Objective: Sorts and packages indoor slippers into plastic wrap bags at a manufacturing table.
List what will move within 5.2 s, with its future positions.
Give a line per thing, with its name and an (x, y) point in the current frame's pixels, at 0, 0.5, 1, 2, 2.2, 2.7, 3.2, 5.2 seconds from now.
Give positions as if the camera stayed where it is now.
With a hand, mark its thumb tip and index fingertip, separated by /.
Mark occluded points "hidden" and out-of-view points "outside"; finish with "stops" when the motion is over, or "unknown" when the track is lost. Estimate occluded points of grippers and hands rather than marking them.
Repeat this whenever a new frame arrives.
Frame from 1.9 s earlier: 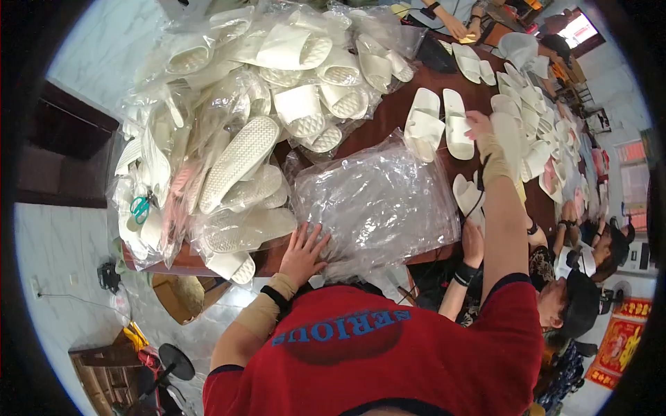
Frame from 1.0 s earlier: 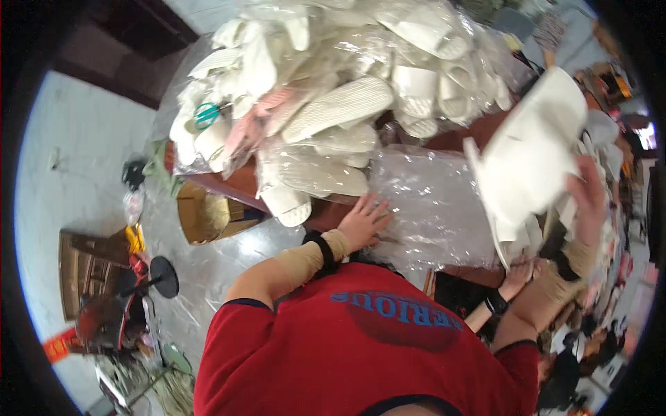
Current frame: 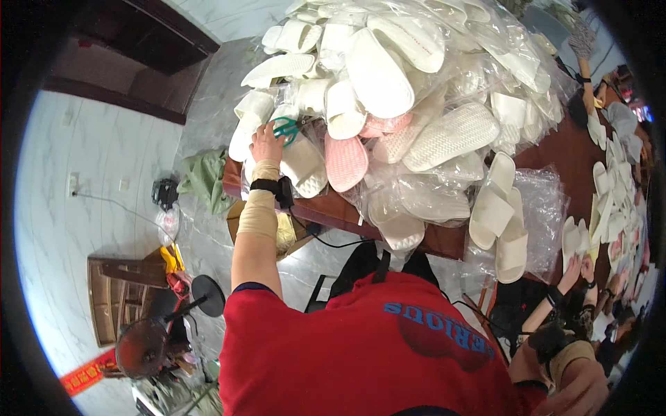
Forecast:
teal-handled scissors: (287, 128) (277, 135) (489, 194) (522, 252) (521, 244) (541, 220) (549, 153) (541, 199)
left hand: (282, 137)/(274, 123) (263, 134)/(255, 127) (475, 198)/(473, 189) (504, 210)/(505, 205) (509, 209)/(507, 205) (511, 172)/(512, 171) (497, 191)/(495, 191) (474, 110)/(476, 107)

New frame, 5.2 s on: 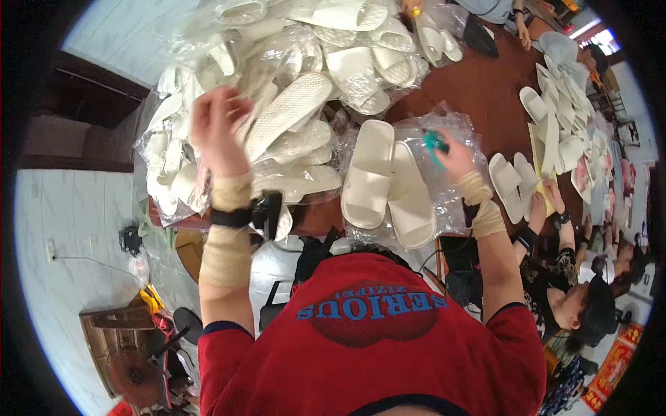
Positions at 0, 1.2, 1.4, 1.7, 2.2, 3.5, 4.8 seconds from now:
white slipper: (368, 174) (368, 174) (368, 174) (368, 174) (368, 174) (372, 182) (492, 95)
white slipper: (410, 198) (410, 198) (410, 196) (429, 188) (414, 154) (395, 162) (509, 121)
teal-handled scissors: (434, 144) (441, 105) stops
pair of white textured slippers: (287, 114) (287, 114) (287, 114) (287, 114) (287, 114) (287, 114) (304, 98)
clear plastic bag: (283, 111) (283, 111) (283, 111) (283, 111) (283, 111) (283, 111) (294, 93)
left hand: (224, 96)/(230, 91) (158, 248)/(152, 253) (169, 216)/(165, 209) (333, 228)/(333, 221) (353, 210)/(347, 206) (327, 200)/(332, 200) (327, 189)/(336, 177)
right hand: (430, 151)/(433, 132) (413, 183)/(416, 175) (405, 209)/(411, 197) (417, 205)/(424, 191) (431, 176)/(431, 172) (432, 171)/(427, 167) (365, 55)/(353, 46)

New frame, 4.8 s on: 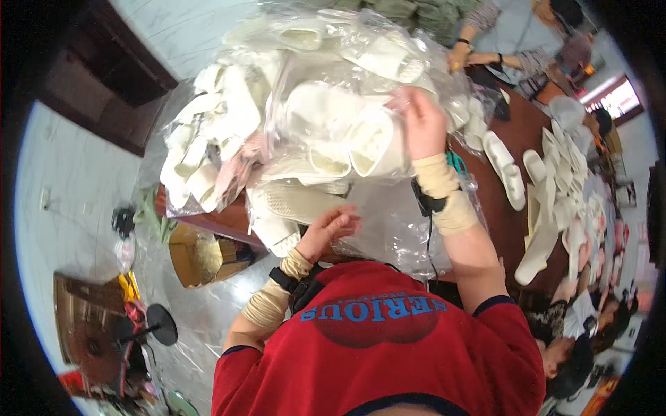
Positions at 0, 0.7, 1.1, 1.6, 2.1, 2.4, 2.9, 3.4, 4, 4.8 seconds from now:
pair of white textured slippers: (346, 130) (388, 191) (417, 208) (412, 226) (413, 225) (412, 226) (412, 226) (410, 229) (431, 221) (441, 217)
clear plastic bag: (335, 123) (385, 199) (414, 208) (409, 225) (412, 225) (411, 224) (416, 225) (411, 227) (417, 220) (419, 222)
left hand: (345, 216)/(353, 208) (349, 186)/(354, 185) (365, 197)/(369, 198) (370, 231)/(365, 192) (366, 250)/(370, 208) (366, 254)/(371, 210) unknown
right hand: (406, 105)/(399, 95) (424, 266)/(422, 247) (433, 252)/(425, 239) (452, 254)/(452, 238) (488, 217)/(487, 215) (470, 215)/(474, 209) (491, 215)/(485, 218) (445, 220)/(448, 209) (464, 225)/(464, 217) (482, 228)/(480, 223)

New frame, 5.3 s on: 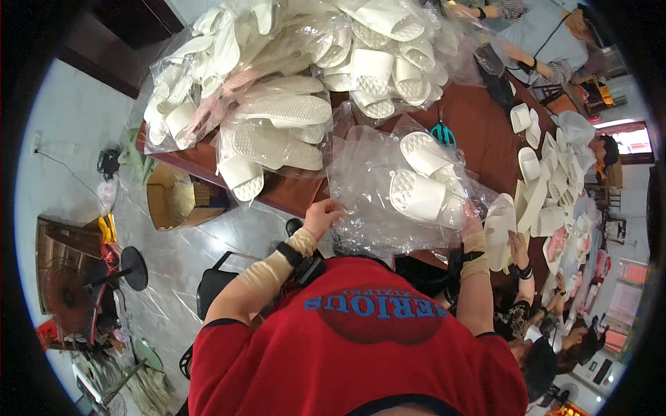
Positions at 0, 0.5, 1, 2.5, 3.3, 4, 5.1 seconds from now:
pair of white textured slippers: (429, 182) (421, 174) (419, 173) (415, 206) (479, 189) (479, 163) (479, 163)
clear plastic bag: (401, 192) (391, 192) (394, 180) (390, 191) (395, 182) (382, 179) hidden
pair of white textured slippers: (281, 104) (281, 104) (281, 104) (281, 104) (281, 104) (283, 98) (394, 169)
clear plastic bag: (281, 106) (281, 106) (281, 106) (281, 106) (281, 106) (278, 99) (389, 171)
left hand: (338, 212)/(340, 204) (346, 229)/(341, 237) (343, 200)/(343, 193) (349, 190)/(358, 165) (357, 186)/(364, 164) (288, 105)/(291, 95) (334, 169)/(342, 149)
right hand: (462, 202)/(459, 196) (456, 198)/(454, 195) (451, 201)/(448, 196) (462, 217)/(471, 214) (500, 224)/(510, 215) (384, 215)/(387, 189) (377, 214)/(382, 201)

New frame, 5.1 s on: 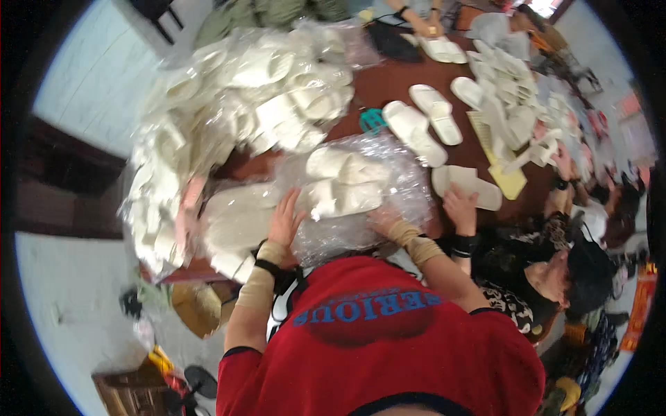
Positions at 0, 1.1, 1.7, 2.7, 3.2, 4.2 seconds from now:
left hand: (301, 213)/(297, 193) (315, 227)/(310, 201) (314, 228)/(310, 202) (311, 226)/(308, 204) stops
right hand: (364, 226)/(362, 212) (400, 206)/(396, 207) (379, 196)/(389, 196) (374, 200)/(382, 200) stops

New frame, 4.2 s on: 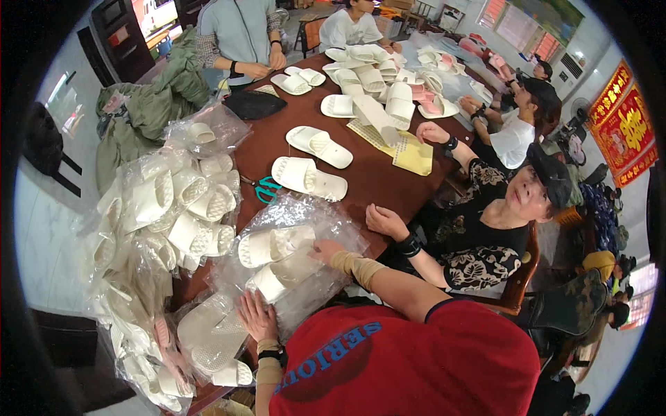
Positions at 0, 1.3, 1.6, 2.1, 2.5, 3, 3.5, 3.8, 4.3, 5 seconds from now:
pair of white textured slippers: (281, 260) (282, 259) (283, 259) (283, 257) (282, 259) (282, 262) (285, 259) (287, 246) (283, 267) (323, 223)
clear plastic bag: (281, 264) (283, 263) (283, 263) (284, 262) (282, 265) (282, 268) (284, 266) (282, 260) (280, 275) (293, 259)
left hand: (269, 307)/(256, 291) (270, 306)/(256, 290) (271, 305)/(257, 291) (271, 307)/(257, 291) (272, 306)/(258, 291) (272, 307)/(257, 291) (271, 306)/(254, 291) (267, 314)/(244, 303) (252, 308)/(238, 295) (277, 291)/(255, 279)
right hand: (308, 256)/(314, 249) (310, 253)/(317, 249) (310, 253)/(318, 250) (309, 255)/(311, 245) (309, 253)/(314, 236) (304, 259)/(306, 237) (307, 252)/(313, 231) (313, 241)/(320, 220) (306, 248)/(302, 232) (351, 190)/(347, 169)

